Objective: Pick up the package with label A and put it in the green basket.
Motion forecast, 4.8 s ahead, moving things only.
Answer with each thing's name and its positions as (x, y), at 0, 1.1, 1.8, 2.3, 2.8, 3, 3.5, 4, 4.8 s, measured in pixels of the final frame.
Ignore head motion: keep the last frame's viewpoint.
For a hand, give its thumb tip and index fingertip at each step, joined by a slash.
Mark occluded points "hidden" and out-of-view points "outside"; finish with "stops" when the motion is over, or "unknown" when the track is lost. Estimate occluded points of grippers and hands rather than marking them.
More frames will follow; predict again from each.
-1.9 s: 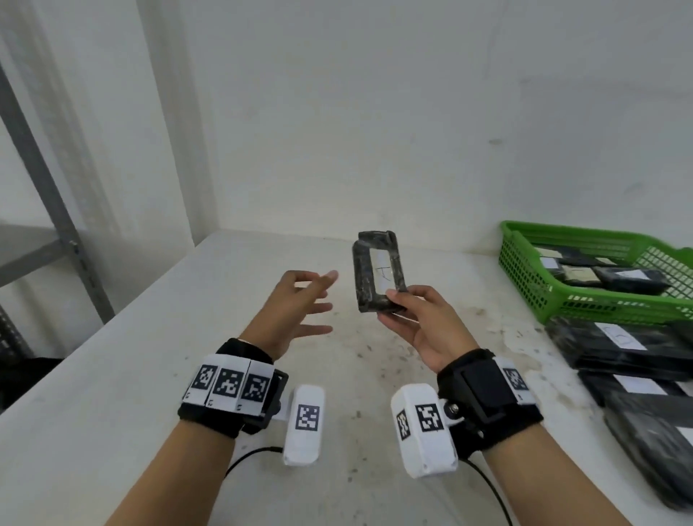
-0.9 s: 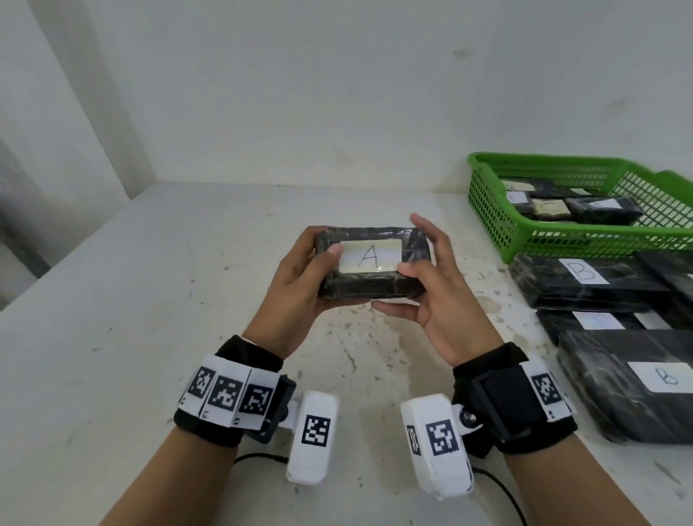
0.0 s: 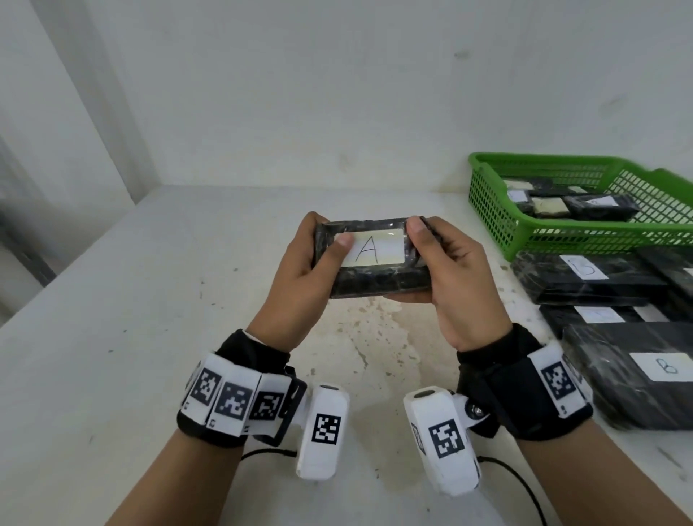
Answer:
black wrapped package labeled A: (375, 257) (332, 75) (355, 94) (361, 92) (362, 94) (360, 99) (358, 112) stops
left hand: (356, 224)/(348, 243) (303, 66)/(292, 10) (323, 67)/(322, 37) (324, 92)/(311, 77) (284, 19)/(311, 12) (307, 57)/(338, 89) (328, 73)/(332, 110) (331, 65)/(340, 99) (334, 90)/(339, 97)
right hand: (412, 217)/(397, 241) (363, 91)/(360, 53) (397, 80)/(392, 78) (431, 28)/(409, 51) (420, 52)/(385, 63) (461, 17)/(374, 64) (427, 34)/(376, 84) (391, 53)/(384, 99) (391, 61)/(374, 89)

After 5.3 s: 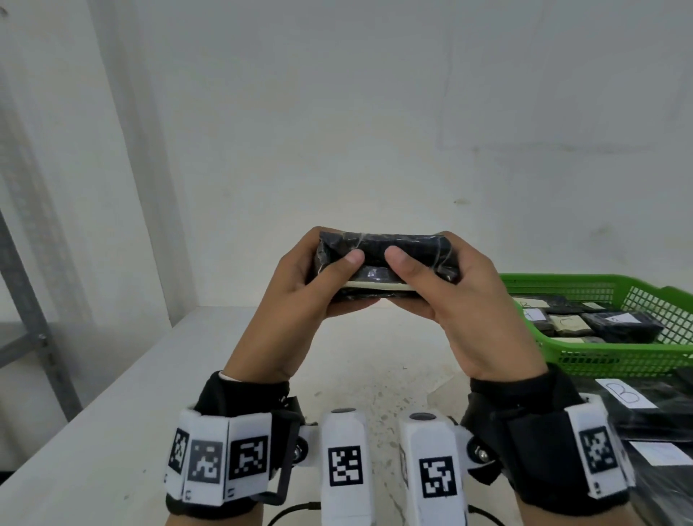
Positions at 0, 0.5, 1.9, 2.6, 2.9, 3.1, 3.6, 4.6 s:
black wrapped package labeled A: (384, 264) (376, 265) (396, 275) (384, 281) (386, 282) (381, 282) (368, 258) (372, 259)
left hand: (355, 255)/(367, 250) (357, 242)/(361, 239) (370, 228)/(371, 263) (370, 246)/(340, 275) (370, 251)/(352, 275) (363, 251)/(343, 274) (344, 239)/(340, 230) (354, 280)/(336, 235)
right hand: (401, 253)/(396, 247) (445, 221)/(403, 232) (441, 222)/(414, 239) (400, 235)/(387, 251) (399, 242)/(398, 249) (391, 248)/(393, 249) (411, 242)/(402, 212) (385, 277)/(396, 226)

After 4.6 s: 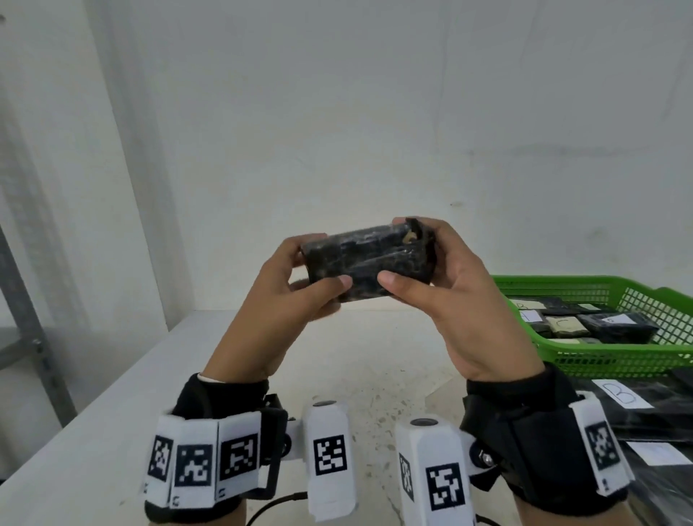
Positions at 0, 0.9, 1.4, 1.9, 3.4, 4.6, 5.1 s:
black wrapped package labeled A: (368, 260) (371, 261) (385, 260) (391, 256) (380, 260) (390, 262) (394, 262)
left hand: (350, 281)/(333, 236) (350, 244)/(357, 253) (354, 244)/(364, 248) (367, 247)/(367, 236) (375, 262)/(365, 250) (374, 242)/(408, 265) (383, 248)/(401, 256)
right hand: (381, 277)/(392, 227) (414, 230)/(383, 247) (404, 239)/(401, 254) (397, 248)/(405, 251) (414, 234)/(394, 214) (414, 234)/(372, 237) (395, 244)/(372, 239)

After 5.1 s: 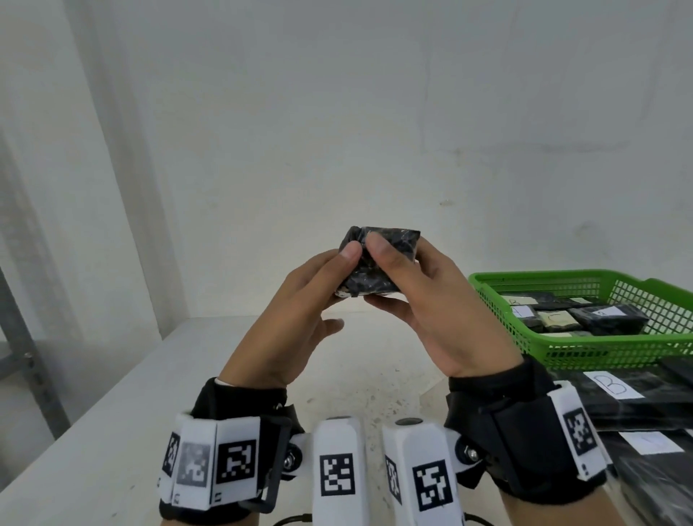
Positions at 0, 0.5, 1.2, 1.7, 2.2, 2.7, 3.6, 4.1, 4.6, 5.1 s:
black wrapped package labeled A: (378, 261) (375, 288) (363, 256) (383, 264) (394, 269) (387, 268) (396, 279) (374, 254) (431, 259) (602, 283)
left hand: (365, 248)/(386, 256) (356, 278)/(354, 225) (326, 232)/(364, 238) (362, 253)/(378, 250) (377, 252)/(388, 249) (358, 229)/(387, 249) (380, 266)/(387, 266) (322, 236)/(377, 276) (379, 256)/(409, 259) (529, 292)/(507, 304)
right hand: (376, 243)/(356, 240) (368, 251)/(369, 207) (380, 281)/(381, 218) (407, 221)/(356, 237) (407, 219)/(365, 242) (391, 227)/(362, 240) (389, 240)/(359, 255) (409, 281)/(416, 236) (472, 237)/(468, 247) (635, 265)/(647, 269)

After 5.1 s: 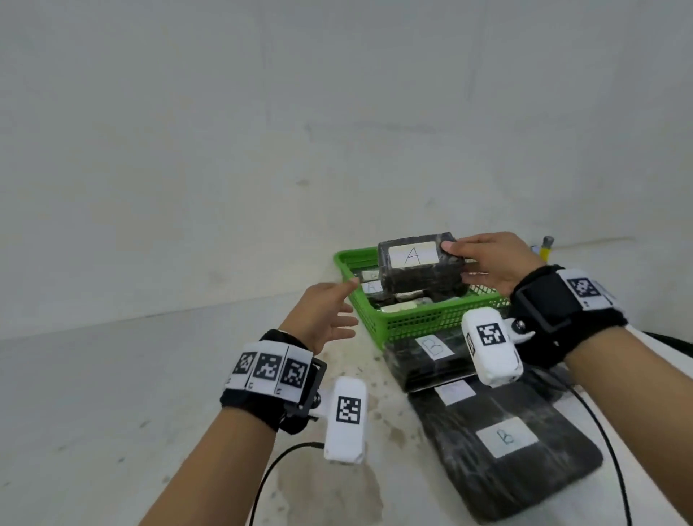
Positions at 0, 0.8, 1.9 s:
black wrapped package labeled A: (419, 264) (466, 281) (460, 297)
left hand: (359, 278)/(349, 289) (368, 303)/(355, 277) (368, 300)/(355, 275)
right hand: (442, 246)/(449, 250) (482, 267)/(491, 268) (488, 282)/(486, 282)

